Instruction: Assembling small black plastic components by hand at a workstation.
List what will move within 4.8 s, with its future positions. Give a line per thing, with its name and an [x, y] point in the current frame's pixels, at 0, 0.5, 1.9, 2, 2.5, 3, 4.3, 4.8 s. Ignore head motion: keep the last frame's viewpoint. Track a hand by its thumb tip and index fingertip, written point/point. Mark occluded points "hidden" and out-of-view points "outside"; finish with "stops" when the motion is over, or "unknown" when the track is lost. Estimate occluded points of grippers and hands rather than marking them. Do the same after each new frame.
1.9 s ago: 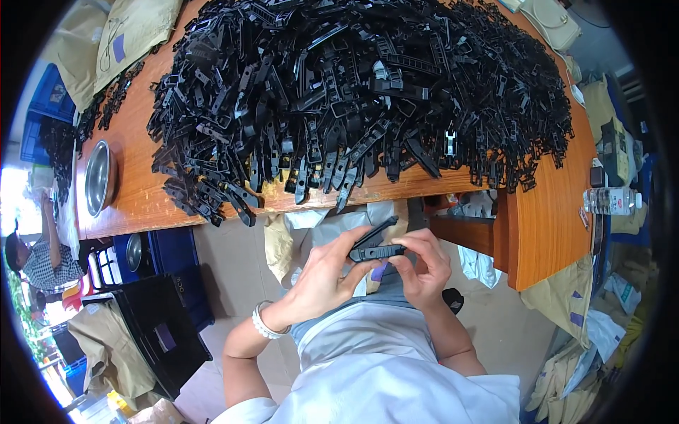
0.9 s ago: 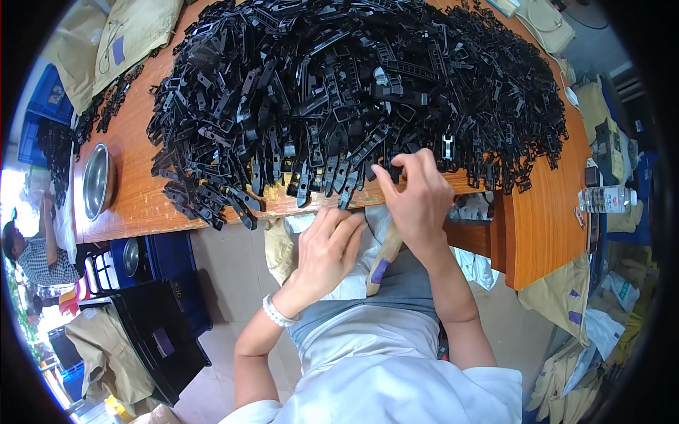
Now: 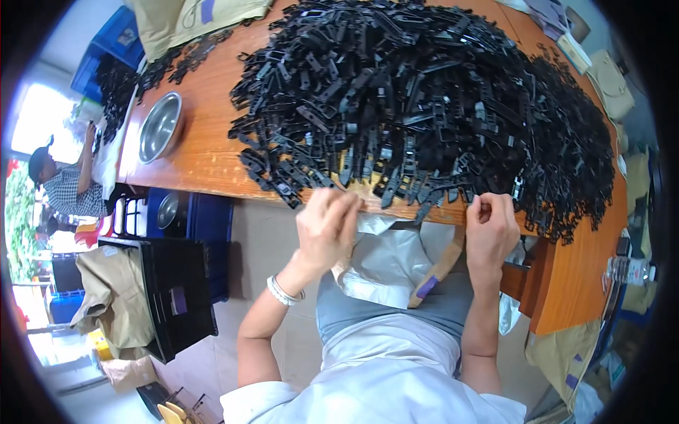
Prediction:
black plastic clip body: hidden hidden [484, 230] [482, 235] [473, 240] [465, 238] [457, 250] [439, 258]
black plastic clip lever: hidden hidden [448, 184] [442, 201] [451, 234] hidden hidden hidden
black plastic clip lever: hidden hidden hidden hidden hidden hidden [460, 230] [433, 243]
left hand: [352, 201]/[352, 195] [270, 105]/[270, 99] [436, 190]/[439, 183] [437, 208]/[443, 199] [447, 240]/[456, 238] [458, 251]/[460, 243] [449, 234]/[453, 222] [431, 271]/[438, 236]
right hand: [480, 198]/[484, 202] [486, 189]/[489, 189] [489, 244]/[485, 236] [493, 242]/[486, 236] [493, 243]/[483, 243] [476, 250]/[478, 249] [464, 264]/[473, 247] [453, 264]/[459, 243]

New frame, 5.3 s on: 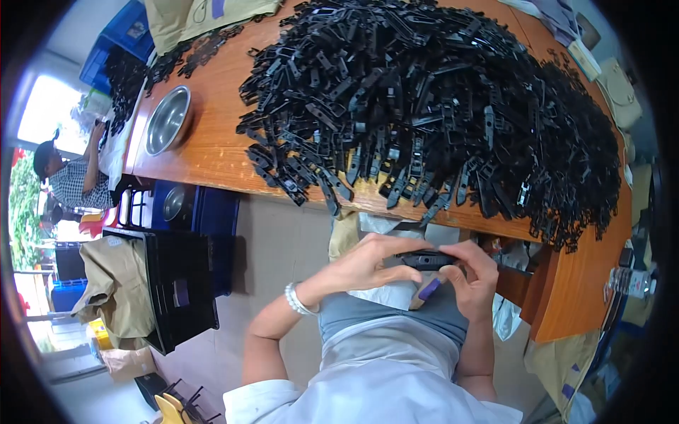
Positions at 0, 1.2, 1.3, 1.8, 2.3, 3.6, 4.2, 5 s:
black plastic clip body: hidden [435, 214] [447, 230] [458, 253] [454, 266] [493, 254] [492, 257] [490, 249]
small black plastic insert: hidden [531, 234] [532, 241] [476, 263] hidden hidden hidden hidden
left hand: [420, 273]/[427, 244] [431, 224]/[436, 192] [445, 242]/[452, 216] [454, 238]/[473, 235] [453, 244]/[467, 258] [476, 189]/[494, 184] [500, 234]/[498, 236] [481, 221]/[479, 253]
right hand: [442, 268]/[446, 247] [537, 242]/[541, 240] [535, 250]/[539, 245] [489, 261]/[491, 253] [467, 281]/[471, 266] [497, 267]/[497, 258] [499, 268]/[498, 260] [502, 257]/[492, 258]

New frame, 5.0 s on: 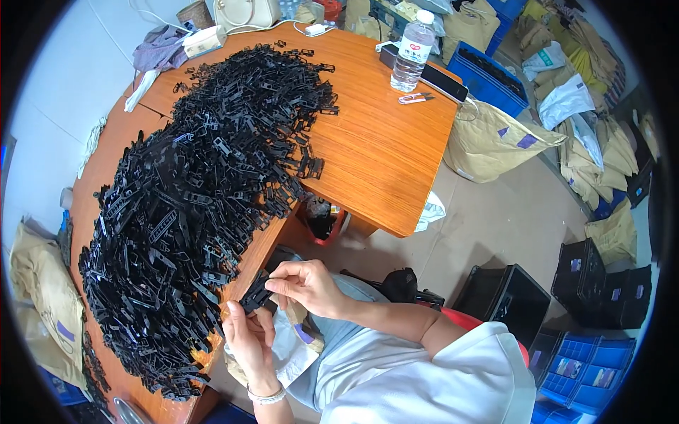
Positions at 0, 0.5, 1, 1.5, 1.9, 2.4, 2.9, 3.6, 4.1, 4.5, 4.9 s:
black plastic clip body: [256, 296] [251, 298] [261, 306] [294, 313] [262, 320] [264, 321] [287, 315] [286, 318] [274, 328] [267, 327] [269, 336]
smartphone: [440, 82] [440, 82] [440, 82] [440, 82] [429, 80] [440, 86] [420, 155] [392, 166] [402, 172] stops
left hand: [223, 303]/[258, 305] [246, 305]/[263, 302] [274, 304]/[276, 304] [306, 315]/[306, 312] [268, 316]/[269, 316] [268, 317]/[269, 324] [296, 313]/[298, 315] [291, 317]/[296, 319] [273, 334]/[271, 327] [184, 339]/[181, 335] [144, 290]/[147, 300]
right hand: [268, 285]/[269, 292] [272, 294]/[273, 290] [282, 310]/[266, 291] [394, 182]/[384, 176] [453, 91]/[454, 73] [447, 108]/[459, 75] [432, 187]/[448, 139] [391, 166]/[376, 145] [286, 327]/[276, 321] [273, 326]/[267, 320] [274, 333]/[269, 328]

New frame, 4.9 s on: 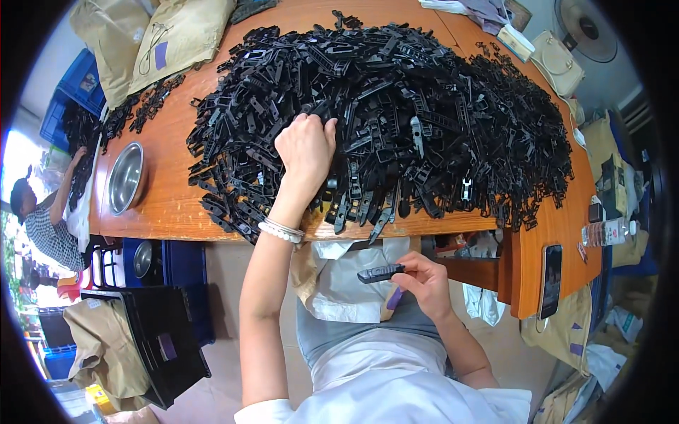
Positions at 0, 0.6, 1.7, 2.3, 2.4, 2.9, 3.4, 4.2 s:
black plastic clip body: [380, 273] [383, 248] [386, 277] [376, 266] [363, 255] hidden hidden hidden
black plastic clip lever: [317, 112] [327, 146] [388, 258] hidden hidden hidden hidden hidden
left hand: [328, 119]/[316, 127] [327, 125]/[321, 138] [381, 285]/[379, 253] [327, 252]/[324, 241] [255, 202]/[255, 201] [246, 151]/[247, 148] [334, 153]/[331, 143] [333, 185]/[343, 174]
right hand: [394, 278]/[393, 271] [400, 249]/[397, 247] [402, 274]/[407, 244] [400, 272]/[392, 262] [400, 273]/[393, 266] [395, 289]/[389, 286] [398, 285]/[395, 280] [466, 198]/[472, 202]

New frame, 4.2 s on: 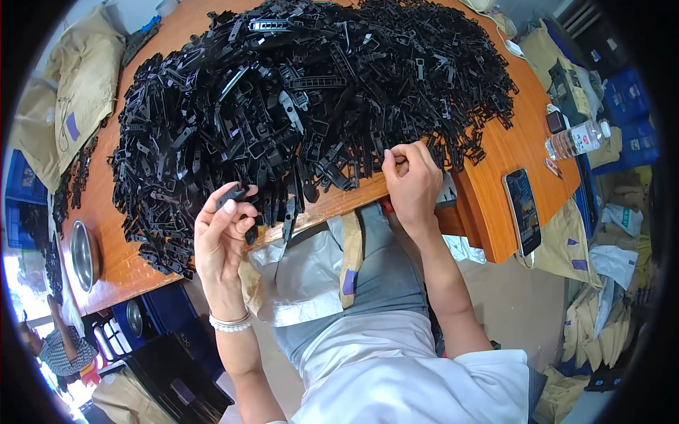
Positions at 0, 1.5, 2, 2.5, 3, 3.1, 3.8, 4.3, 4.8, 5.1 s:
black plastic clip body: [232, 196] [309, 275] [323, 262] [345, 223] [330, 250] [327, 250] [332, 247] [339, 248] [339, 222] [338, 264]
black plastic clip lever: hidden hidden hidden [293, 210] [310, 258] [310, 256] hidden hidden hidden hidden
black plastic clip lever: hidden hidden hidden hidden hidden hidden hidden hidden [298, 203] [294, 258]
left hand: [225, 199]/[234, 183] [290, 243]/[326, 233] [304, 248]/[317, 240] [293, 225]/[285, 220] [308, 258]/[309, 240] [318, 263]/[320, 245] [273, 239]/[270, 231] [302, 207]/[298, 198] [286, 227]/[291, 212] [294, 235]/[292, 227]
right hand: [388, 153]/[395, 155] [329, 264]/[315, 254] [334, 286]/[332, 269] [366, 225]/[358, 221] [347, 244]/[343, 248] [347, 245]/[345, 247] [348, 242]/[341, 236] [355, 244]/[350, 238] [355, 223]/[352, 214] [352, 255]/[350, 240]

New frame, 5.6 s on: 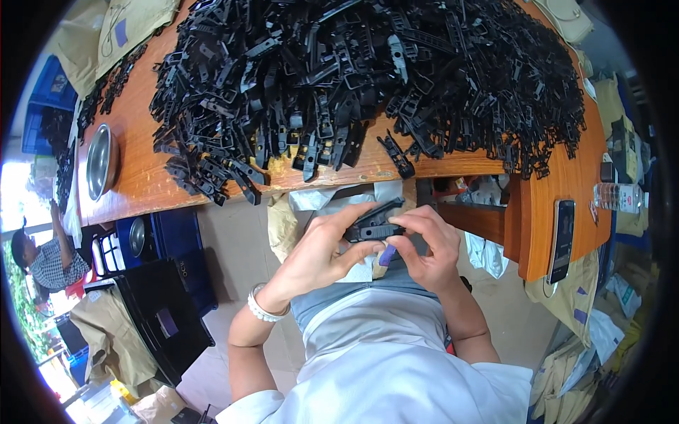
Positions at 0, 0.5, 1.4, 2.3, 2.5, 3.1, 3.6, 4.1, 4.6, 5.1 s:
black plastic clip lever: [377, 213] [365, 225] hidden hidden hidden hidden hidden hidden hidden hidden
black plastic clip lever: [397, 155] [397, 155] [397, 155] [397, 155] [397, 155] [397, 155] [397, 155] [394, 150] [391, 194] [382, 201]
black plastic clip body: hidden hidden hidden [263, 143] [365, 192] [392, 199] [396, 230] [455, 197] [407, 199] [397, 205]
small black plastic insert: hidden hidden hidden hidden [417, 143] [423, 199] [400, 229] hidden hidden hidden
left hand: [380, 249]/[378, 206] [372, 258]/[364, 218] [181, 105]/[179, 103] [277, 142]/[265, 114] [365, 208]/[368, 175] [392, 215]/[391, 182] [381, 217]/[408, 211] [404, 182]/[398, 171] [377, 201]/[375, 191] [410, 214]/[402, 206]
right hand: [386, 240]/[395, 222] [382, 238]/[380, 216] [387, 236]/[377, 230] [454, 158]/[456, 150] [434, 158]/[439, 157] [439, 205]/[439, 197] [423, 219]/[414, 214] [461, 211]/[461, 200] [423, 206]/[423, 198] [417, 217]/[418, 210]

